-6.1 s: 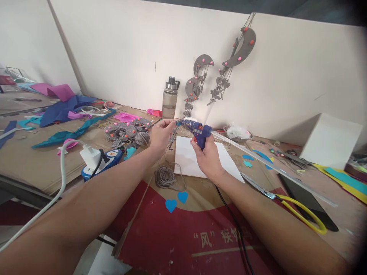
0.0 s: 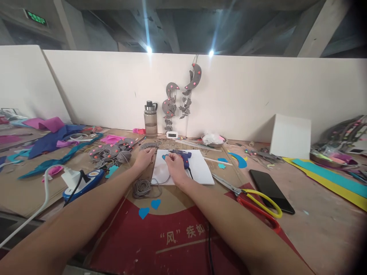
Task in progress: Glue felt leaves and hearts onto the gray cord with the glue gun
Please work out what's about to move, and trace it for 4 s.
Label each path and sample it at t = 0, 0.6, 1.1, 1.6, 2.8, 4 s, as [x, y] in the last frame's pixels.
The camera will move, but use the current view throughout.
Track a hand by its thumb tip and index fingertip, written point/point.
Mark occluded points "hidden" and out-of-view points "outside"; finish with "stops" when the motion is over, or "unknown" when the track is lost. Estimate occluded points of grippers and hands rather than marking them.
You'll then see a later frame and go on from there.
left hand: [156, 150]/[153, 158] [158, 151]/[157, 153] [158, 151]/[150, 155] [157, 143]/[152, 151] [161, 146]/[158, 151] [160, 151]/[160, 152]

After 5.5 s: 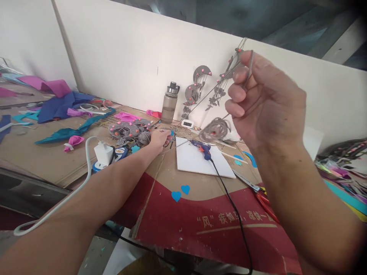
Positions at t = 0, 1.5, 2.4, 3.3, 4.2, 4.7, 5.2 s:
blue hot glue gun: [204, 148] [203, 145] [198, 139] [195, 141] stops
small blue felt piece: [173, 134] [189, 147] [178, 132] stops
loosely coiled gray cord: [216, 130] [182, 186] stops
left hand: [172, 133]/[170, 133] [191, 147]/[188, 148] [177, 131]/[176, 134] [178, 134]/[177, 135] stops
right hand: [256, 62]/[247, 58] [203, 150]/[205, 153] [194, 144]/[192, 147] [192, 147]/[191, 148] stops

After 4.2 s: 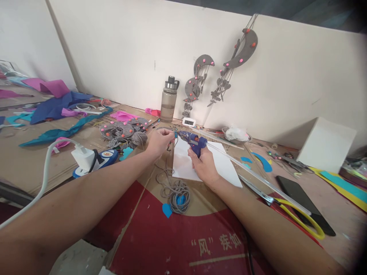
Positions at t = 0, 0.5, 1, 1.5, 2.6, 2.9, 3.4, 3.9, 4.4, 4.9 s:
blue hot glue gun: [194, 142] [195, 142] [195, 143] [203, 141] hidden hidden hidden hidden hidden hidden
small blue felt piece: [175, 134] [175, 132] [175, 134] [171, 129] [187, 139] [188, 143] [189, 145] stops
left hand: [174, 135]/[174, 136] [174, 134]/[173, 135] [174, 135]/[174, 136] [171, 131]/[169, 133] [186, 138]/[184, 140] [188, 142]/[186, 144] [186, 147]/[187, 146] [186, 148]/[186, 147] [188, 148]/[189, 149] [186, 149]/[185, 150]
right hand: [190, 149]/[190, 149] [190, 149]/[190, 147] [189, 150]/[189, 150] [196, 143]/[195, 149] [192, 141]/[192, 142] [193, 142]/[193, 142] [193, 143]/[192, 144] [193, 145]/[190, 146] [193, 147]/[191, 148] [190, 147]/[188, 148]

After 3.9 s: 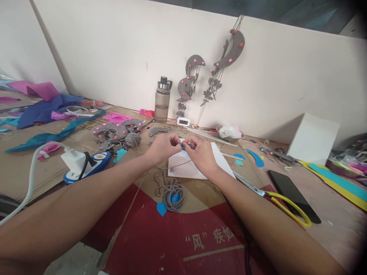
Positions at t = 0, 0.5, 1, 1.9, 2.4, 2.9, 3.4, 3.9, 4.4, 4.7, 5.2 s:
blue hot glue gun: hidden hidden hidden hidden hidden [190, 151] [191, 150] [198, 141] [192, 142] [190, 143] [189, 144]
small blue felt piece: [182, 145] [183, 146] [182, 147] [181, 148] [177, 142] [158, 127] [167, 127] [175, 144] [171, 134] stops
left hand: [179, 147]/[179, 147] [181, 147]/[182, 148] [179, 148]/[179, 149] [179, 149]/[180, 152] [174, 140]/[174, 141] [158, 125]/[156, 126] [165, 126]/[164, 128] [176, 142]/[174, 144] [170, 133]/[167, 135] stops
right hand: [186, 144]/[183, 145] [187, 146]/[184, 147] [184, 146]/[181, 147] [185, 148]/[182, 148] [185, 144]/[182, 146] [186, 135]/[183, 140] [195, 151]/[200, 154] [198, 151]/[201, 152] [189, 154]/[186, 151] stops

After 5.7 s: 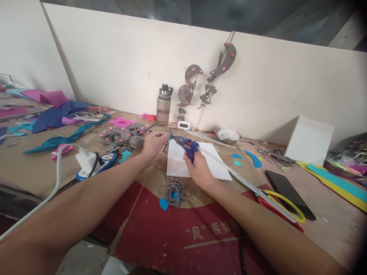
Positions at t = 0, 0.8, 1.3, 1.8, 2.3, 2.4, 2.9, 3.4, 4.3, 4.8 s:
blue hot glue gun: [189, 145] [189, 146] [196, 148] hidden hidden hidden hidden hidden hidden hidden
small blue felt piece: [171, 137] [171, 137] [172, 134] [176, 135] [180, 137] [180, 137] [181, 139] [181, 142] stops
left hand: [169, 136]/[168, 138] [170, 137]/[168, 139] [170, 134]/[169, 136] [175, 137]/[177, 139] [177, 137]/[178, 139] [177, 138]/[178, 140] [181, 139]/[180, 141] [180, 142]/[180, 144] stops
right hand: [186, 155]/[185, 154] [186, 155]/[187, 153] [194, 152]/[198, 160] unknown

